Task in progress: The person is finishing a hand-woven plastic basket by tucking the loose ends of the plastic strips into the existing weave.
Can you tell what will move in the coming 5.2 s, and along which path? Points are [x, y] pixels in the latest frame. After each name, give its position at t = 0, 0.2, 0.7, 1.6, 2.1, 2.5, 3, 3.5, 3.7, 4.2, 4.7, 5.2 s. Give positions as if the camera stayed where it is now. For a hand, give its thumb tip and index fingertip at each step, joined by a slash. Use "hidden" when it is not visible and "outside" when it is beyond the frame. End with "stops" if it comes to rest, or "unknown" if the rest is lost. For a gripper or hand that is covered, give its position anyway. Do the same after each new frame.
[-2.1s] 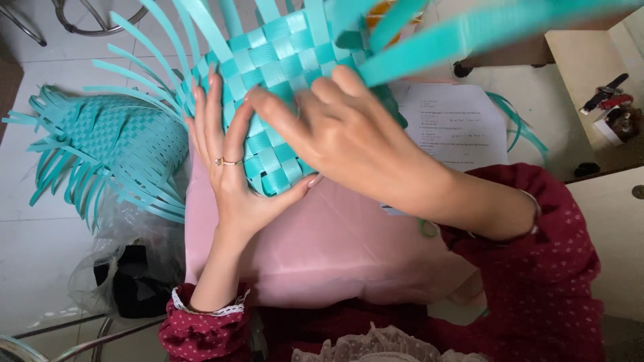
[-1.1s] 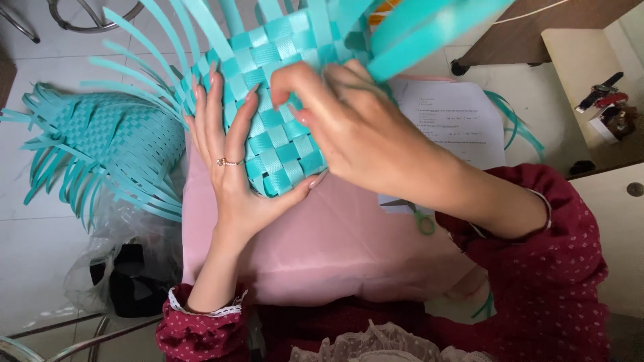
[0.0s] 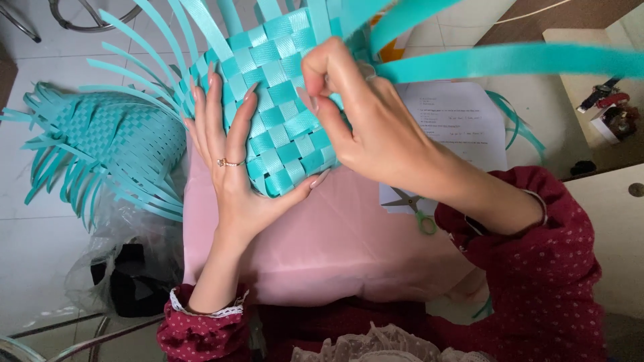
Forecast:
turquoise woven plastic basket: [284, 93] [284, 96] [284, 93] [284, 96] [284, 83] [286, 83] [323, 89] [333, 90] [338, 89] [346, 99] [370, 95] [382, 95]
left hand: [321, 172]/[255, 97] [322, 174]/[258, 98] [322, 171]/[257, 96] [252, 144]/[236, 156] [115, 166]/[128, 143] [150, 205]/[160, 221] [358, 177]/[313, 141] [370, 183]/[299, 115] [377, 183]/[306, 118] [386, 186]/[334, 113] [426, 180]/[394, 88] [444, 171]/[416, 84]
right hand: [323, 94]/[317, 90] [318, 112]/[302, 114] [304, 91]/[287, 77] [285, 112]/[251, 81] [280, 141]/[256, 69] [269, 152]/[251, 110] [316, 164]/[320, 173] [362, 127]/[403, 141] [364, 129]/[408, 143] [379, 132]/[417, 145] [425, 109]/[448, 130] [458, 103]/[451, 59]

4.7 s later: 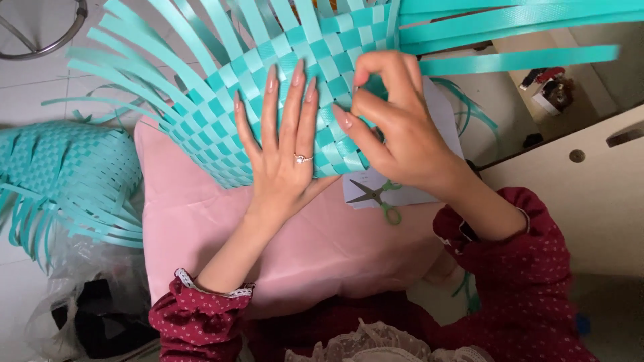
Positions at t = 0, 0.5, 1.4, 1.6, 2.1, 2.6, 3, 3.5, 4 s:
turquoise woven plastic basket: [287, 101] [297, 100] [256, 102] [206, 165] [216, 182] [203, 193] [165, 181] [176, 160] [178, 164]
left hand: [359, 177]/[312, 91] [374, 166]/[326, 86] [332, 156]/[252, 85] [322, 176]/[237, 96] [329, 202]/[268, 114] [301, 236]/[259, 140] [291, 222]/[236, 203] [283, 223]/[241, 201] [289, 219]/[259, 202]
right hand: [339, 109]/[367, 126] [372, 100]/[357, 58] [322, 102]/[300, 78] [315, 102]/[283, 83] [303, 134]/[304, 133] [303, 197]/[291, 185] [255, 219]/[258, 210] [252, 185]/[225, 152] [260, 204]/[271, 222]

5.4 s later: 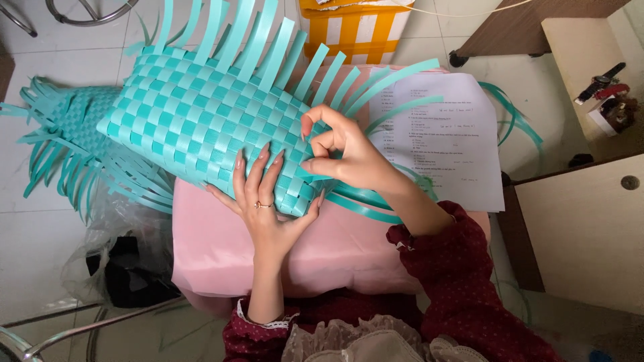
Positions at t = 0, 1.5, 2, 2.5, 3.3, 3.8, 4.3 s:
left hand: [326, 188]/[282, 156] [319, 189]/[279, 159] [318, 191]/[271, 158] [318, 193]/[265, 156] [322, 199]/[227, 167] [323, 197]/[239, 161] [327, 203]/[251, 161]
right hand: [309, 166]/[298, 133] [299, 148]/[278, 150] [282, 163]/[251, 135] [287, 178]/[253, 140] [301, 170]/[318, 173] [290, 173]/[299, 147] [275, 181]/[281, 171]

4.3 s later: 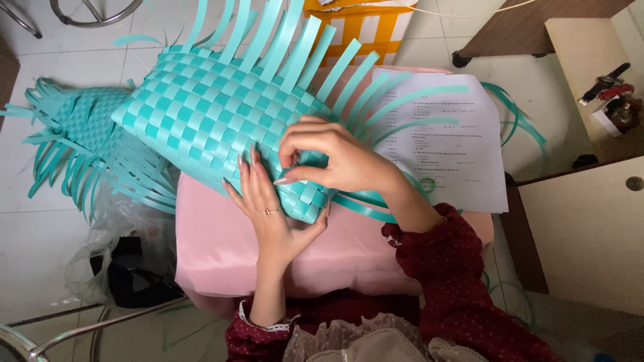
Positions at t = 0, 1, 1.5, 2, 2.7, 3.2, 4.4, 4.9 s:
left hand: [331, 203]/[256, 160] [335, 199]/[264, 158] [336, 193]/[262, 157] [334, 192]/[265, 154] [334, 191]/[263, 155] [333, 189]/[262, 155] [334, 190]/[261, 154] [327, 199]/[258, 159]
right hand: [280, 181]/[286, 171] [283, 144]/[281, 120] [271, 162]/[275, 133] [292, 162]/[272, 154] [280, 160]/[275, 132] [290, 153]/[278, 132] [300, 166]/[290, 154] [294, 160]/[253, 139]

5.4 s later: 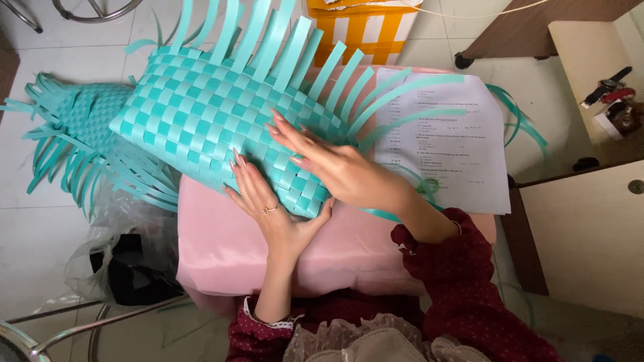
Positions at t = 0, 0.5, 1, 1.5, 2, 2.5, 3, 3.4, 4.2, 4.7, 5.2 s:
left hand: [333, 197]/[248, 168] [330, 196]/[248, 163] [329, 195]/[246, 166] [329, 196]/[247, 163] [328, 195]/[250, 161] [328, 192]/[248, 163] [260, 160]/[242, 150] [283, 149]/[271, 157] [255, 168]/[271, 150] [252, 170]/[257, 147] [288, 221]/[239, 129]
right hand: [299, 166]/[275, 118] [290, 170]/[263, 140] [292, 165]/[269, 133] [294, 154]/[300, 156] [287, 152]/[300, 164] [277, 159]/[270, 117] [273, 165]/[265, 122] [271, 168]/[263, 124] [277, 158]/[279, 151] [271, 163]/[251, 147] [278, 174]/[257, 156]

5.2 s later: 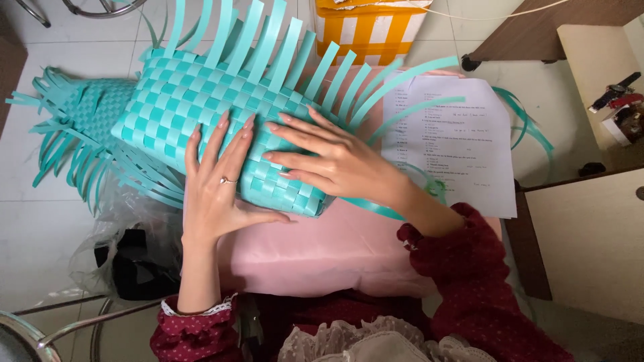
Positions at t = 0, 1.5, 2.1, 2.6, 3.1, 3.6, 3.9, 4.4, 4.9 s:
turquoise woven plastic basket: [229, 129] [220, 168] [216, 177] stops
left hand: [297, 222]/[251, 129] [315, 198]/[252, 125] [321, 210]/[264, 140] [312, 213]/[273, 122] [309, 210]/[270, 122] [309, 208]/[270, 121] [306, 204]/[269, 121] [312, 209]/[268, 120] [305, 202]/[268, 119]
right hand: [287, 175]/[267, 156] [289, 157]/[299, 107] [285, 160]/[287, 119] [294, 160]/[297, 119] [295, 162]/[290, 119] [301, 152]/[307, 116] [292, 156]/[301, 108] [308, 152]/[314, 124] [295, 155]/[301, 121]

